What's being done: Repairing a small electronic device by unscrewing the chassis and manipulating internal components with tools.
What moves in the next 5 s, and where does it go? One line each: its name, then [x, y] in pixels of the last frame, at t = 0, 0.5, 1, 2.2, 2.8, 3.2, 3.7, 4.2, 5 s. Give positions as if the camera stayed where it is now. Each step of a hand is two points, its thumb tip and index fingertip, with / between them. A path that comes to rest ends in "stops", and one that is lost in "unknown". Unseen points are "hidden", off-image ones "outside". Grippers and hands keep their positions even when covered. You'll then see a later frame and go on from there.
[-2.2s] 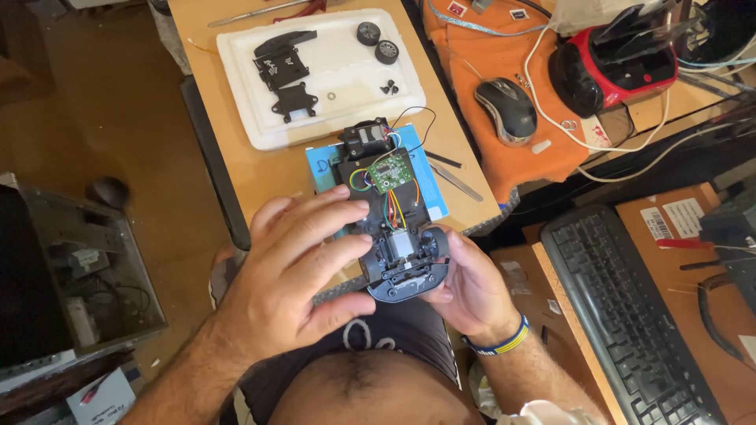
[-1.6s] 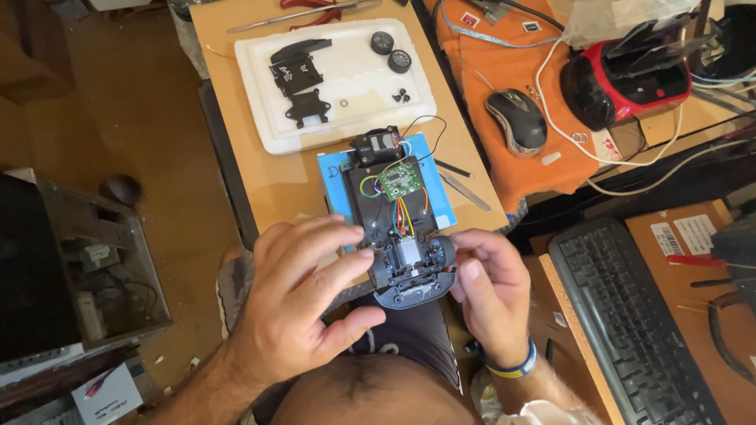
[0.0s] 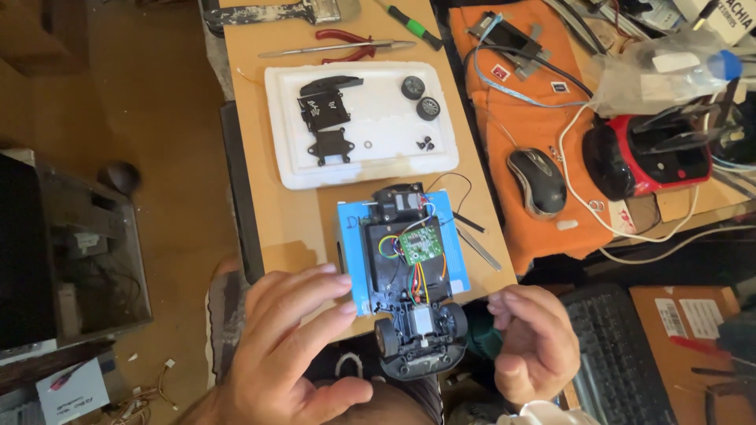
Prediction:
small black plastic motor cover: [331, 145] [331, 145] [331, 145] [331, 145] [337, 149] [336, 144] [425, 309] [459, 347] [431, 331]
right hand: [508, 363]/[508, 299] [547, 334]/[529, 279] [554, 343]/[523, 287] [546, 292]/[531, 258] [558, 311]/[539, 274] [575, 326]/[553, 283] [528, 352]/[522, 304] [458, 378]/[469, 322] [454, 359]/[461, 315]

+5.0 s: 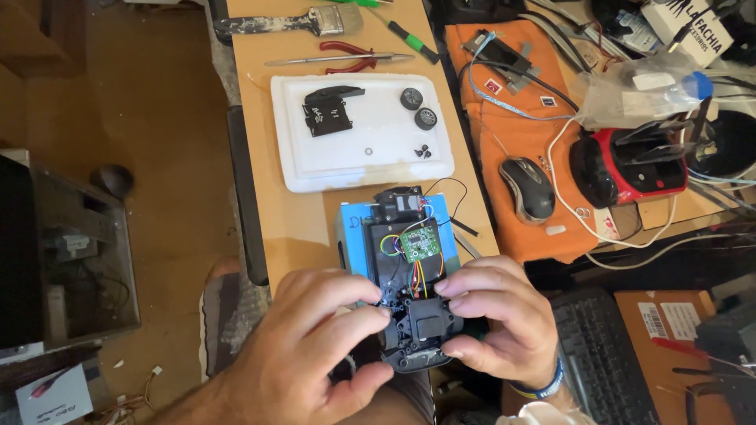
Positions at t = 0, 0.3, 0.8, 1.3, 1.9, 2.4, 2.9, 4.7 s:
left hand: [388, 370]/[382, 317] [402, 381]/[392, 303] [394, 374]/[384, 296] [394, 380]/[391, 307] [381, 380]/[374, 306] [387, 366]/[378, 315] [385, 351]/[390, 318] [441, 407]/[458, 394]
right hand: [449, 348]/[456, 307] [448, 347]/[448, 310] [448, 350]/[451, 312] [449, 353]/[445, 320] [461, 354]/[454, 320] [450, 359]/[439, 331] [447, 359]/[434, 328] [538, 365]/[549, 378]

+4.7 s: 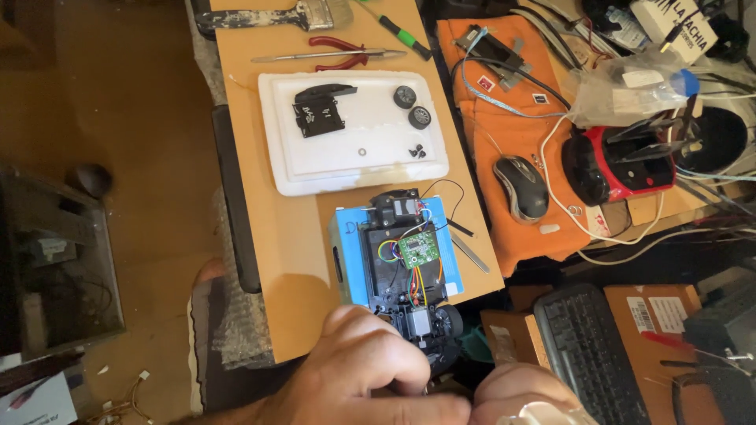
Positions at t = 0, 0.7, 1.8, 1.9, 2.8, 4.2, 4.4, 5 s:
black toy car chassis with circuit board: [409, 280] [409, 280] [408, 279] [407, 279] [409, 278] [409, 274] [411, 275] [423, 268]
small black plastic motor cover: hidden [426, 330] [427, 329] [424, 329] [424, 332] [422, 331] [427, 331] [452, 321]
left hand: [444, 419]/[461, 405] [398, 378]/[392, 320] [407, 384]/[369, 305] [408, 383]/[371, 302] [407, 393]/[384, 313] [414, 383]/[404, 312] [417, 386]/[411, 322] [456, 341]/[434, 315]
right hand: [535, 366]/[545, 378] [455, 350]/[444, 344] [436, 349]/[427, 332] [435, 347]/[426, 329] [437, 348]/[424, 337] [433, 346]/[425, 332] [440, 369]/[448, 315] [465, 377]/[471, 299]

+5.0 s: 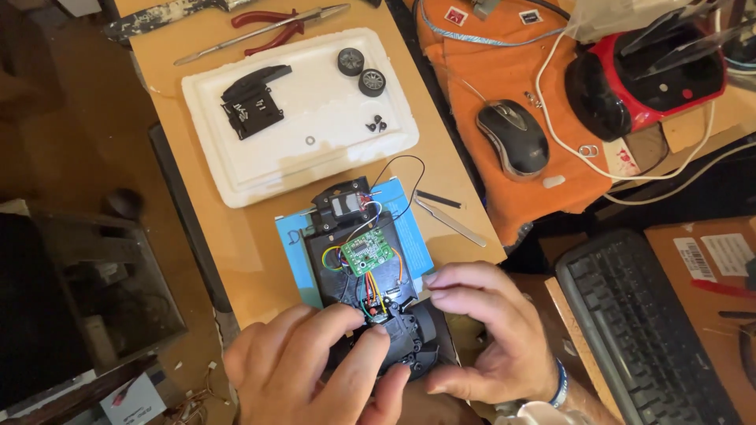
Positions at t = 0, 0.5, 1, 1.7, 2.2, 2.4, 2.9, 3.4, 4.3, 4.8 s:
black toy car chassis with circuit board: [369, 274] [366, 274] [366, 281] [358, 285] [360, 290] [361, 293] [361, 298] stops
small black plastic motor cover: [399, 336] [395, 341] [389, 347] [378, 352] [376, 360] [374, 351] [373, 354] [372, 355] [364, 363] [365, 364]
left hand: [400, 364]/[382, 330] [391, 370]/[381, 343] [339, 392]/[321, 360] [345, 383]/[311, 280] [363, 361]/[311, 271] [366, 354]/[310, 269] [362, 353]/[308, 274] [359, 351]/[311, 278] [304, 377]/[303, 303] [345, 379]/[321, 343]
right hand: [435, 388]/[439, 296] [429, 388]/[435, 298] [397, 403]/[400, 366] [397, 388]/[388, 352] [379, 385]/[385, 354] [376, 384]/[384, 353] [376, 392]/[391, 358] [380, 390]/[383, 352] [372, 383]/[378, 360] [378, 377]/[375, 361]

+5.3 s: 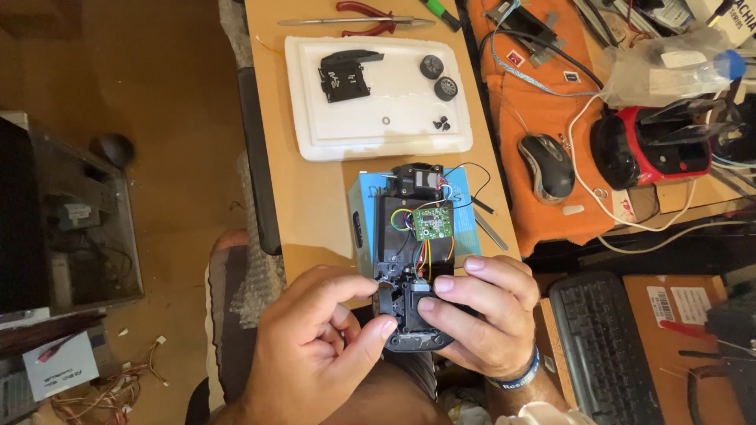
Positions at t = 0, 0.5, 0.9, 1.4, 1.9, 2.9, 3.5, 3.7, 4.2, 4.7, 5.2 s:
black toy car chassis with circuit board: [418, 256] [420, 257] [421, 255] [424, 239] [423, 233] [424, 234] [420, 220] stops
small black plastic motor cover: [417, 309] [421, 310] [430, 309] [440, 291] [438, 284] [444, 286] [433, 287] [433, 287] hidden hidden hidden
green and black screwdriver: [438, 11] [438, 11] [438, 11] [438, 11] [438, 11] [438, 11] [438, 11] [438, 11] [438, 11] [438, 11] outside
left hand: [387, 319]/[375, 290] [398, 361]/[379, 299] [407, 337]/[422, 323] [429, 316]/[434, 304] [428, 306]/[436, 296] [445, 325]/[444, 305] [309, 269]/[310, 260] [306, 250]/[277, 191] [291, 75]/[287, 40] outside [297, 53]/[307, 29]
right hand: [428, 328]/[427, 308] [426, 327]/[434, 304] [439, 335]/[455, 305] [449, 313]/[459, 283] [448, 311]/[451, 279] [462, 315]/[476, 282] [517, 239]/[520, 222] [519, 227]/[523, 209] [527, 185]/[534, 164] [476, 40]/[474, 29] [442, 16]/[444, 12]

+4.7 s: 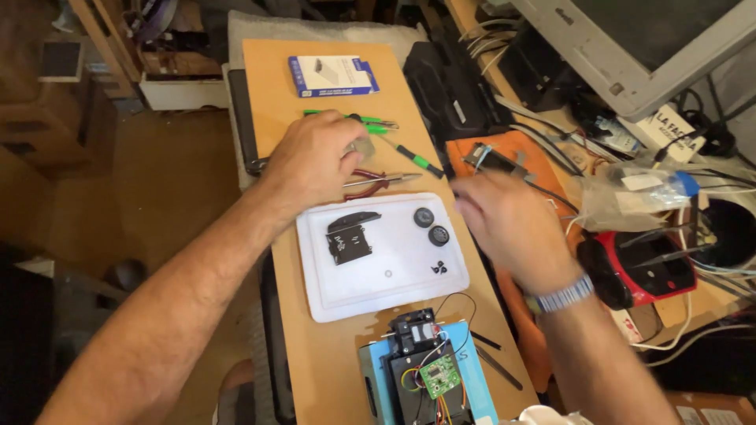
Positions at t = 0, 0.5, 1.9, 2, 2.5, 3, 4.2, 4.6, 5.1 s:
green and black screwdriver: [418, 161] [412, 153] [409, 201] [407, 203] [405, 205] [406, 201] [480, 268] [519, 307] [569, 349]
left hand: [355, 154]/[361, 141] [305, 233]/[313, 215] [291, 255]/[303, 243] [291, 255]/[302, 244] [290, 252]/[300, 242] [312, 239]/[321, 229] [380, 288]/[382, 281] [398, 322]/[400, 316] [428, 358]/[432, 355]
right hand: [457, 203]/[454, 192] [425, 166]/[427, 161] [425, 198]/[422, 190] [423, 200]/[421, 192] [420, 201]/[419, 192] [421, 198]/[420, 190] [511, 273]/[503, 249] [556, 316]/[542, 287] [568, 360]/[586, 322]

